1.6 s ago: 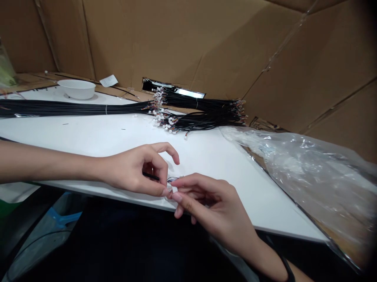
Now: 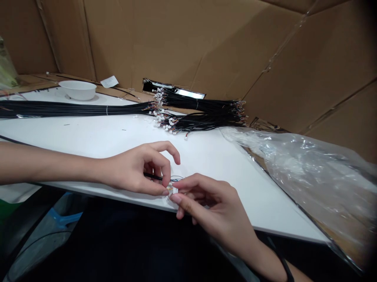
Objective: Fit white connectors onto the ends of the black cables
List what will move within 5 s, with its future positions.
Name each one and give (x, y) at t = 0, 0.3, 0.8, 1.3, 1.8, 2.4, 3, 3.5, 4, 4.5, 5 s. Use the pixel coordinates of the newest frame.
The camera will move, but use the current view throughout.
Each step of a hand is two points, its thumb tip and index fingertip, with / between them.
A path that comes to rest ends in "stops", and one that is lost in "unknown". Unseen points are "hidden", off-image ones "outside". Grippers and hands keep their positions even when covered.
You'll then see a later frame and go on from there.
black cable with thin coloured wires: (152, 176) (153, 176) (153, 176) (5, 140) outside (152, 176) stops
left hand: (170, 193)/(162, 191) (172, 195)/(162, 193) (171, 194)/(162, 191) (168, 180)/(174, 174) (176, 182)/(170, 182) (170, 195)/(164, 194) (172, 196)/(170, 197) (173, 195)/(170, 199) (174, 194)/(170, 196) (173, 196)/(166, 190) (173, 190)/(170, 194)
right hand: (170, 193)/(169, 192) (170, 193)/(169, 195) (169, 194)/(168, 194) (177, 196)/(174, 192) (177, 196)/(175, 191) (174, 196)/(173, 191) (174, 193)/(171, 188) (174, 191)/(168, 188) (174, 192)/(169, 189) (171, 194)/(174, 189) (174, 191)/(175, 188)

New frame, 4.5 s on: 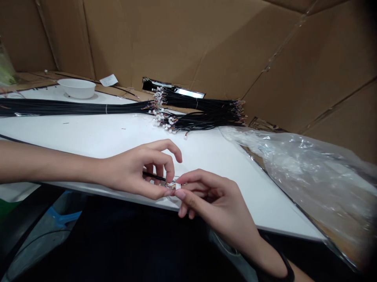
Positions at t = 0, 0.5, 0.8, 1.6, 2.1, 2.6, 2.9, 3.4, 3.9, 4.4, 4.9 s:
black cable with thin coloured wires: (153, 176) (152, 175) (152, 175) (153, 175) (154, 176) (153, 176) (155, 176) (156, 177) (152, 172) (165, 171) (167, 166)
left hand: (172, 194)/(165, 188) (172, 188)/(169, 192) (173, 189)/(169, 193) (173, 189)/(170, 193) (173, 188)/(171, 193) (171, 187)/(167, 189) (171, 188)/(168, 191) (172, 187)/(167, 191) (167, 179)/(175, 177) (173, 176)/(175, 177) (173, 169)/(179, 173)
right hand: (170, 192)/(173, 187) (173, 189)/(174, 186) (170, 196)/(175, 187) (174, 194)/(176, 189) (172, 192)/(175, 190) (173, 188)/(176, 189) (174, 190)/(176, 193) (173, 190)/(172, 191) (178, 194)/(179, 194) (179, 193)/(179, 191) (179, 192)/(176, 176)

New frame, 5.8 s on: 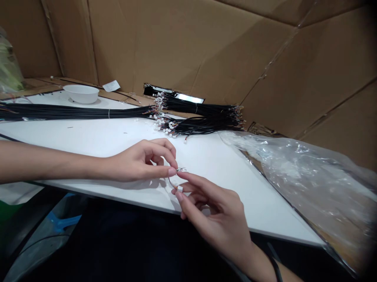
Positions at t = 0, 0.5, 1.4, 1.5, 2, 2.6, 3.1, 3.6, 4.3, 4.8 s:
black cable with thin coloured wires: (168, 167) (166, 175) (163, 177) (163, 178) outside (161, 186) (169, 191) (169, 191) outside (47, 155)
left hand: (177, 173)/(177, 174) (178, 171)/(172, 174) (177, 171)/(166, 170) (176, 172)/(166, 170) (176, 183)/(172, 181) (175, 185)/(172, 188) (170, 199)/(167, 200) (171, 195)/(169, 196) (168, 189)/(169, 189) (169, 189)/(170, 193)
right hand: (179, 194)/(176, 173) (182, 195)/(175, 169) (178, 194)/(165, 176) (177, 193)/(165, 180) (179, 184)/(172, 181) (178, 188)/(175, 183) (174, 191)/(169, 188) (174, 194)/(168, 188) (177, 190)/(174, 196) (177, 188)/(172, 191)

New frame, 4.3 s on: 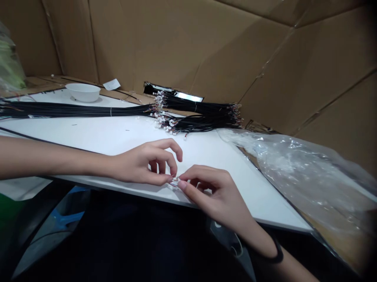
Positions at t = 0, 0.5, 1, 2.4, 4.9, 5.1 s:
black cable with thin coloured wires: (21, 134) (64, 147) (45, 143) hidden hidden hidden
small white connector: (178, 180) (180, 178) (178, 183) (259, 137) (246, 115) (245, 112)
left hand: (171, 179)/(172, 180) (172, 179)/(173, 182) (174, 183)/(171, 184) (232, 141)/(247, 156) (224, 109)/(221, 130) (226, 103)/(222, 125)
right hand: (179, 181)/(177, 186) (180, 178)/(175, 180) (178, 186)/(175, 186) (267, 141)/(240, 149) unknown

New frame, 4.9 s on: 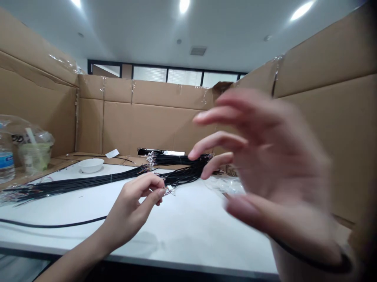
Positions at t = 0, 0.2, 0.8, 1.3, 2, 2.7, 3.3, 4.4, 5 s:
black cable with thin coloured wires: (53, 226) (53, 226) (58, 228) (73, 232) (66, 232) (55, 234) (52, 235) (50, 242) (50, 243)
small white connector: (170, 188) (169, 187) (172, 193) (177, 208) (175, 207) (173, 211) (171, 210) (174, 208) (171, 207)
left hand: (162, 187)/(164, 195) (162, 185)/(163, 193) (164, 192)/(166, 201) (169, 200)/(174, 206) (169, 207)/(169, 218) (169, 208)/(169, 217) (166, 207)/(166, 216) (168, 206)/(169, 213) (164, 204)/(165, 215)
right hand: (193, 171)/(189, 132) (175, 179)/(172, 172) (170, 197)/(171, 207) (176, 212)/(180, 201) (173, 208)/(169, 213) (170, 214)/(167, 213) (174, 213)/(168, 213) (173, 213)/(171, 214) (170, 210)/(168, 210)

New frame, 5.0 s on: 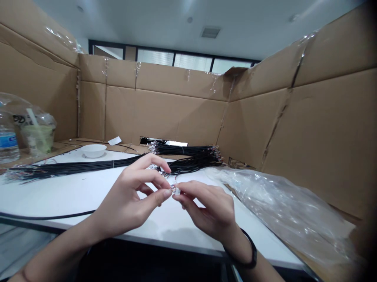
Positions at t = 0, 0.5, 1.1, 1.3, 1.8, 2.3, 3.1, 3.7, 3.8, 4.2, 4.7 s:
black cable with thin coloured wires: (52, 218) (51, 219) (56, 220) (56, 219) (56, 218) (41, 242) (42, 245) (36, 252) (38, 251) (147, 193) (151, 196)
small white connector: (177, 191) (175, 192) (181, 190) (180, 190) (179, 191) (181, 194) (177, 191) (181, 183) stops
left hand: (169, 188)/(170, 199) (170, 189)/(166, 202) (169, 191)/(176, 195) (168, 187)/(176, 192) (168, 187)/(175, 192) (174, 195)/(178, 196) (178, 201)/(172, 204) (174, 187)/(168, 207) (174, 187)/(160, 212) (172, 190)/(154, 212) (176, 190)/(157, 212)
right hand: (176, 194)/(174, 195) (176, 194)/(172, 193) (180, 192)/(178, 195) (178, 192)/(177, 195) (179, 194)/(176, 194) (180, 199)/(177, 198) (182, 195)/(173, 188) (184, 188)/(176, 176) (184, 187)/(177, 177) (184, 189)/(175, 179) (186, 189)/(179, 181)

